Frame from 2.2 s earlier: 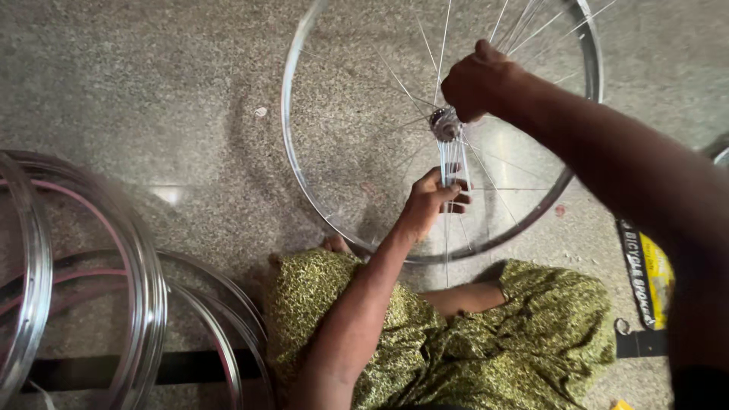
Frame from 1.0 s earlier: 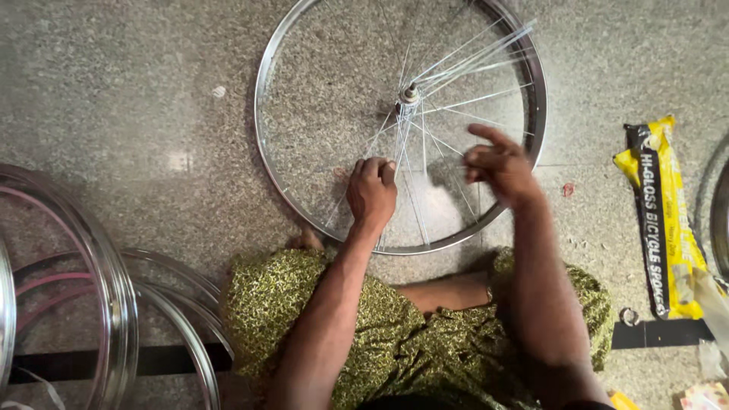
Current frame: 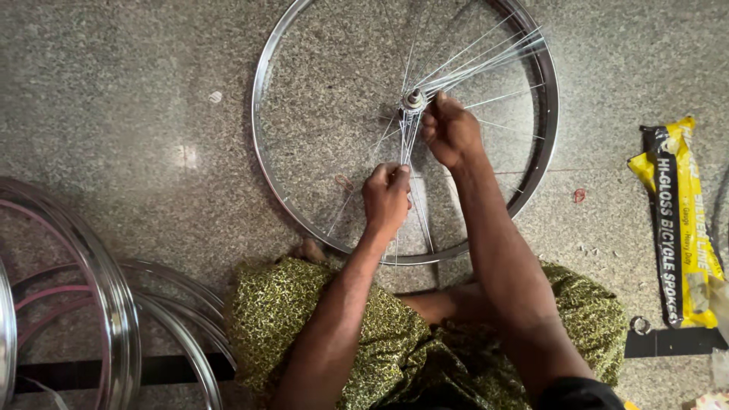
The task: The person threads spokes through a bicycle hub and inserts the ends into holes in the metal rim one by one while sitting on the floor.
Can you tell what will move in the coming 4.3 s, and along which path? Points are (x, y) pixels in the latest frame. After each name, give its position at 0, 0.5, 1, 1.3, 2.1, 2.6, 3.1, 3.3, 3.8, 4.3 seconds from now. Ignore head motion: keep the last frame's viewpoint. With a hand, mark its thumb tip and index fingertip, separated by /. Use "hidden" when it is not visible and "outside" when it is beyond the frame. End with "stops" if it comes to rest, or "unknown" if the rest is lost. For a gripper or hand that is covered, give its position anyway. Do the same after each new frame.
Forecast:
partly laced bicycle wheel (chrome rim, hub and spokes): (406, 116) (403, 117) (406, 123) (406, 120) (407, 114) (420, 129) (418, 121) (408, 121) (392, 126) (409, 135)
left hand: (405, 170)/(406, 171) (402, 167)/(403, 171) (429, 195)/(429, 188) (408, 183)/(394, 171) (436, 191)/(425, 186) (426, 248)/(418, 246) (436, 238)/(431, 242) (440, 238)/(431, 235) (432, 237)/(424, 231) (421, 232)/(413, 230)
right hand: (442, 95)/(439, 103) (499, 128)/(495, 141) (447, 237)/(440, 232) (477, 206)/(455, 202) (433, 221)/(431, 220) (462, 238)/(465, 233) (473, 222)/(473, 213) (471, 216)/(470, 209) (631, 311)/(641, 298) (553, 306)/(604, 304)

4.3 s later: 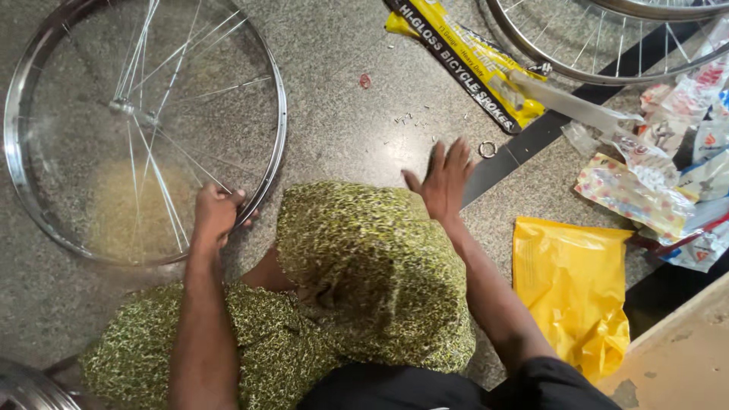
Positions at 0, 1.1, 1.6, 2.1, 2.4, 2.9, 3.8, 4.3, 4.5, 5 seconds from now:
partly laced bicycle wheel (chrome rim, hub and spokes): (144, 116) (140, 112) (140, 117) (155, 107) (159, 111) (136, 119) (151, 128) (148, 134) stops
left hand: (242, 189)/(235, 192) (251, 188)/(245, 189) (249, 189)/(245, 190) (252, 189)/(248, 190) (257, 184)/(255, 186) (257, 176)/(257, 181) (270, 176)/(258, 174) (266, 176)/(255, 175) stops
right hand: (406, 174)/(443, 143) (358, 62)/(359, 44) (396, 126)/(394, 111) (438, 86)/(436, 87) (478, 62)/(474, 66) (306, 130)/(299, 122) (284, 198)/(286, 193) stops

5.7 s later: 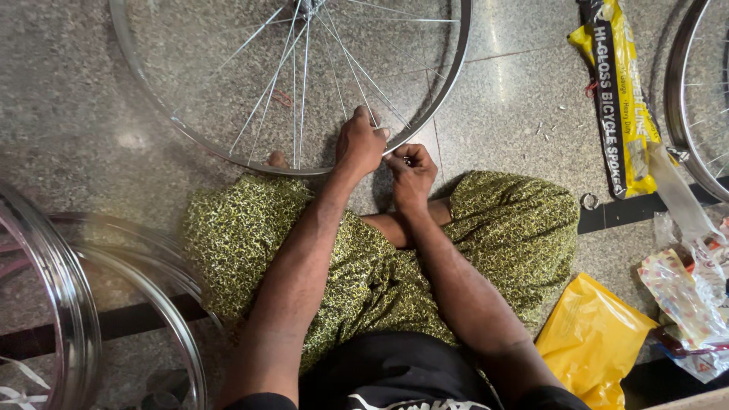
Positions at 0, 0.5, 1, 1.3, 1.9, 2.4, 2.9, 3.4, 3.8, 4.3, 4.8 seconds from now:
partly laced bicycle wheel (chrome rim, hub and spokes): (294, 23) (296, 15) (294, 8) (298, 10) (300, 12) (296, 4) (301, 13) (301, 13) (299, 19) (292, 15) (317, 17)
left hand: (386, 130)/(372, 122) (382, 134)/(372, 116) (391, 135)/(380, 137) (394, 134)/(386, 137) (388, 138)/(382, 136) (386, 126)/(373, 135) (365, 155)/(365, 155) (337, 163)/(332, 166) (342, 169)/(336, 176) (341, 161)/(331, 163) (377, 134)/(374, 135)
right hand: (389, 158)/(398, 154) (388, 155)/(392, 151) (388, 154)/(391, 150) (391, 153)/(394, 149) (388, 153)/(394, 147) (405, 149)/(402, 142) (454, 131)/(447, 124) (437, 132)/(435, 127) (430, 139)/(427, 134) (450, 131)/(454, 125) (448, 118)/(453, 116)

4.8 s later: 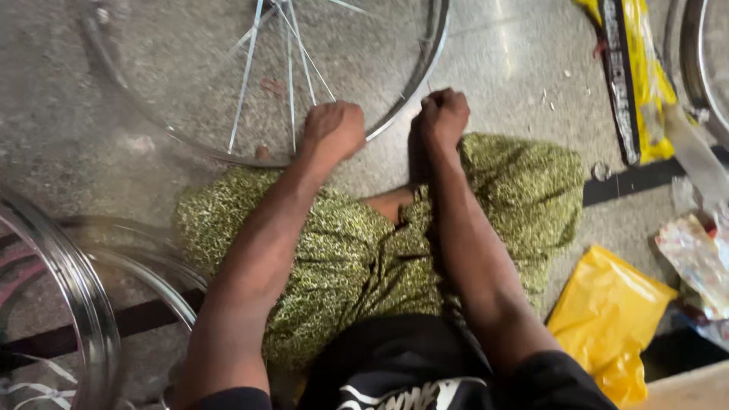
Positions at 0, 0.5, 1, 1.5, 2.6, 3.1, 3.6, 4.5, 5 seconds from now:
partly laced bicycle wheel (chrome rim, hub and spokes): (271, 14) (237, 21) (239, 21) (236, 19) (234, 21) (236, 20) (230, 17) (230, 3) (232, 1)
left hand: (352, 130)/(350, 130) (360, 120)/(362, 115) (362, 121)/(359, 118) (357, 120)/(355, 122) (352, 125)/(352, 128) (354, 123)/(353, 124) (355, 125)/(352, 127) (363, 118)/(358, 122) (365, 116)/(356, 120)
right hand: (427, 103)/(432, 100) (426, 113)/(429, 111) (421, 126)/(428, 126) (377, 142)/(376, 136) (364, 141)/(369, 137) (366, 140)/(373, 135) (367, 137)/(372, 134) stops

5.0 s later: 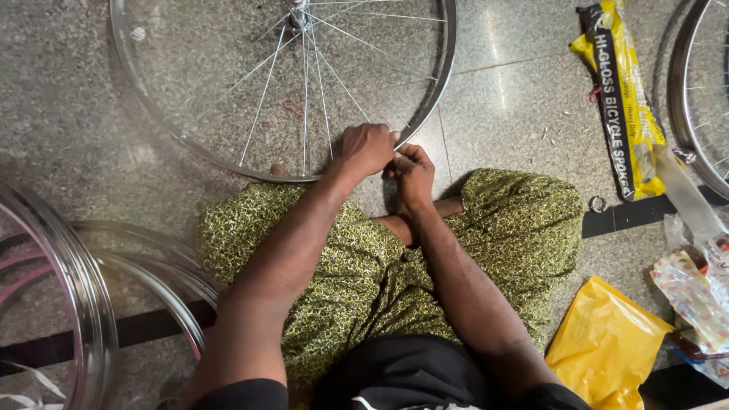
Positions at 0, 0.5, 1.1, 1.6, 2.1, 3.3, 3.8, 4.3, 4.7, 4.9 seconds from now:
partly laced bicycle wheel (chrome rim, hub and spokes): (286, 25) (286, 19) (289, 26) (313, 23) (308, 17) (301, 18) (305, 18) (298, 20) (295, 21) (300, 23)
left hand: (394, 136)/(384, 139) (393, 140)/(384, 144) (396, 135)/(381, 144) (349, 168)/(339, 164) (363, 79)/(342, 72) (321, 60)/(326, 57) (323, 65)/(326, 60) stops
right hand: (397, 157)/(396, 150) (417, 156)/(418, 143) (450, 142)/(451, 133) (468, 131)/(462, 127) (402, 66)/(392, 65) (338, 3)/(338, 9) outside outside outside outside

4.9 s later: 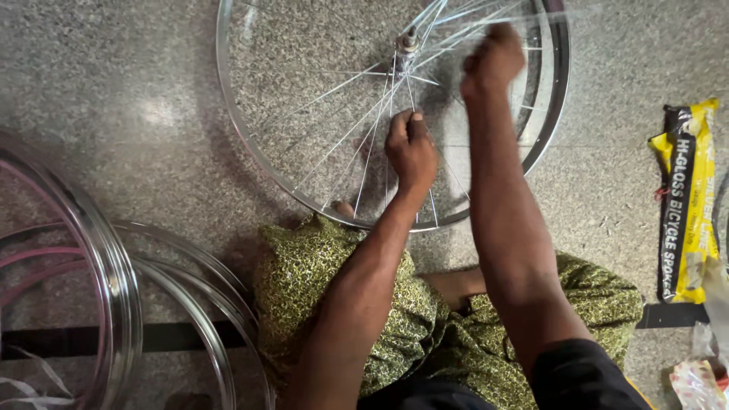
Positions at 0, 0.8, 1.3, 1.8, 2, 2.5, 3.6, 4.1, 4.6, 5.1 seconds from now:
partly laced bicycle wheel (chrome rim, hub and spokes): (395, 64) (405, 71) (409, 80) (405, 82) (404, 80) (406, 83) (410, 70) stops
left hand: (418, 114)/(420, 112) (450, 202)/(441, 198) (468, 195)/(461, 195) (471, 197)/(460, 194) (471, 195)/(460, 190) (474, 195)/(461, 188) (469, 206)/(461, 207) (476, 206)/(460, 205) (468, 203)/(457, 206) (467, 193)/(455, 199)
right hand: (494, 31)/(495, 36) (508, 235)/(500, 227) (472, 226)/(474, 220) (469, 223)/(476, 223) (460, 226)/(467, 225) (470, 221)/(480, 219) (464, 217)/(468, 215) stops

